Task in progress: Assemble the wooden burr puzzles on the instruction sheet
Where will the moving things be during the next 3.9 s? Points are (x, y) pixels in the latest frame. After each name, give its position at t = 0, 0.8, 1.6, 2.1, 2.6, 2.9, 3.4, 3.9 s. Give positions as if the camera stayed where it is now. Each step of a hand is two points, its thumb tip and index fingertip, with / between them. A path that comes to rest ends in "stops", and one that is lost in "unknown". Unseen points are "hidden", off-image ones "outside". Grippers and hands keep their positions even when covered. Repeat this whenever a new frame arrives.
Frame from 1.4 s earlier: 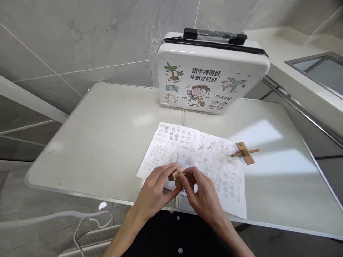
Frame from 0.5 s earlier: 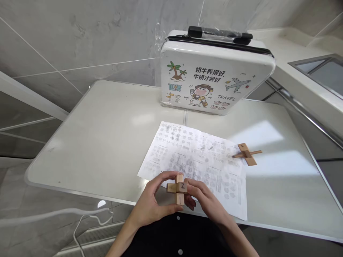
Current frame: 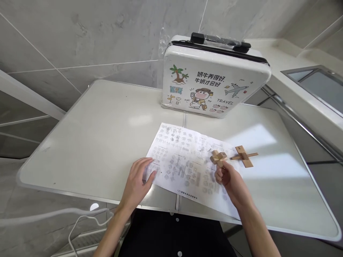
chunky notched wooden puzzle piece: (218, 158) (232, 148) stops
left hand: (155, 171)/(155, 161) (151, 175)/(153, 168) (154, 177)/(156, 175) (152, 179)/(154, 178) stops
right hand: (221, 160)/(222, 173) (216, 170)/(214, 174) (220, 177)/(214, 181) (218, 178)/(213, 180) stops

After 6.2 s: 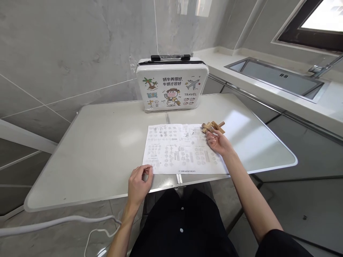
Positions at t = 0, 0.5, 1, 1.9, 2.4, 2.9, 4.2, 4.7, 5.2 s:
flat wooden slat with slot: (218, 127) (219, 127) (218, 125) (217, 123) (216, 122) (216, 125) (178, 163) (180, 163) (182, 160)
flat notched wooden slat: hidden hidden hidden hidden hidden hidden (180, 167) (182, 168) (166, 159)
left hand: (151, 169)/(152, 169) (152, 170)/(152, 169) (152, 170)/(153, 169) (152, 170)/(153, 169) (152, 170)/(153, 169) (152, 170)/(153, 169) (187, 179)/(181, 154) (184, 168)/(183, 159) (171, 156)/(172, 162)

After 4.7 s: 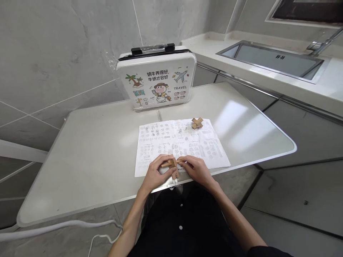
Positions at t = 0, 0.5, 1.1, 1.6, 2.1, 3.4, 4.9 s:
flat wooden slat with slot: (172, 163) (174, 160) (177, 155) (173, 158) (172, 159) (173, 152) (165, 152)
flat notched wooden slat: (174, 169) (156, 161) (153, 154) (155, 157) stops
flat notched wooden slat: (175, 170) (177, 165) (179, 159) (174, 161) (171, 162) (170, 160) (160, 164)
left hand: (176, 168)/(175, 159) (161, 158)/(163, 163) (155, 154)/(156, 147) (173, 166)/(171, 165) (174, 168)/(174, 160) (171, 164)/(171, 165) (165, 161)/(166, 157)
right hand: (180, 163)/(176, 163) (184, 158)/(181, 159) (185, 155)/(184, 155) (182, 160)/(180, 159) (180, 163)/(178, 162) (181, 157)/(181, 158) (172, 157)/(169, 151)

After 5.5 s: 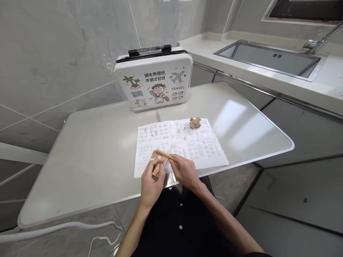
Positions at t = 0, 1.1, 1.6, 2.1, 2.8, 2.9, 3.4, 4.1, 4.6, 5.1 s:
flat wooden slat with slot: (165, 155) (169, 154) (166, 156) (166, 156) (160, 163) (159, 159) (155, 143) (151, 144) (146, 143) (146, 143)
flat notched wooden slat: (154, 156) (154, 156) (139, 160) (145, 157) (152, 150) (152, 149) (148, 135) (146, 137) (141, 138) (141, 138)
flat notched wooden slat: (159, 168) (159, 172) (153, 161) (153, 161) (156, 158) (155, 156) (152, 140) (149, 142) (143, 144) (143, 144)
chunky notched wooden puzzle piece: (195, 123) (195, 123) (195, 123) (195, 123) (195, 123) (195, 123) (195, 123) (193, 124) (174, 131) (170, 133)
left hand: (163, 166)/(164, 162) (158, 173)/(161, 169) (141, 161)/(139, 155) (147, 161)/(145, 154) (164, 167)/(156, 150) (161, 164)/(155, 148) (156, 145)/(150, 134) (153, 148)/(148, 137) (168, 137)/(169, 130) (174, 138)/(173, 129)
right hand: (171, 160)/(167, 159) (173, 160)/(170, 157) (173, 157)/(171, 160) (170, 158)/(170, 158) (169, 164)/(165, 163) (170, 164)/(166, 163) (171, 163)/(168, 164) (192, 120)/(191, 125) (176, 133)/(178, 141) (172, 136)/(174, 142)

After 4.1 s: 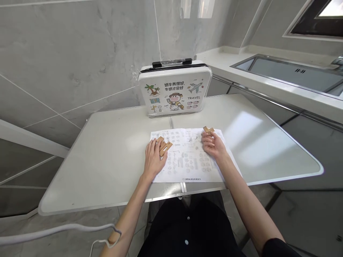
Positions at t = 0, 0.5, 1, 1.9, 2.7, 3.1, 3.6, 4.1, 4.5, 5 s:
chunky notched wooden puzzle piece: (208, 132) (189, 138) (184, 139) (183, 138) (189, 133) (188, 133) (189, 135) (189, 134) (188, 135) (182, 139)
chunky notched wooden puzzle piece: hidden hidden hidden (180, 135) (179, 137) (185, 141) (189, 147) (193, 152) (183, 144) (177, 140)
chunky notched wooden puzzle piece: hidden hidden hidden hidden (191, 139) (188, 151) (188, 151) (188, 153) (181, 147) (176, 144)
left hand: (166, 152)/(162, 140) (183, 143)/(184, 136) (188, 145)/(187, 136) (189, 143)/(182, 134) (187, 142)/(181, 134) (192, 147)/(184, 136) (194, 153)/(188, 141) (197, 161)/(195, 147) (187, 149)/(184, 139) (181, 143)/(177, 134)
right hand: (207, 128)/(206, 133) (190, 140)/(192, 148) (187, 143)/(187, 149) (188, 142)/(186, 137) (193, 137)/(188, 139) (191, 136)/(190, 140) (191, 137)/(193, 141) (192, 136)/(194, 141) (190, 138)/(193, 142) (186, 145)/(186, 143)

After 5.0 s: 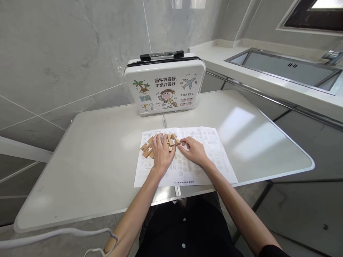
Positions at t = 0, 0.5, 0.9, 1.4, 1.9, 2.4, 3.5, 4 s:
flat wooden slat with slot: (153, 154) (153, 154) (153, 154) (153, 154) (153, 154) (153, 154) (162, 150) (163, 166)
flat notched wooden slat: (147, 144) (147, 144) (147, 144) (147, 144) (147, 144) (147, 144) (151, 141) (152, 153)
flat notched wooden slat: (148, 151) (148, 151) (148, 151) (148, 151) (148, 151) (148, 151) (155, 146) (153, 160)
left hand: (175, 144)/(170, 135) (174, 145)/(175, 135) (179, 150)/(184, 149) (180, 154)/(184, 158) (180, 154)/(184, 159) (180, 155)/(184, 159) (161, 152)/(160, 145) (158, 166)/(150, 153)

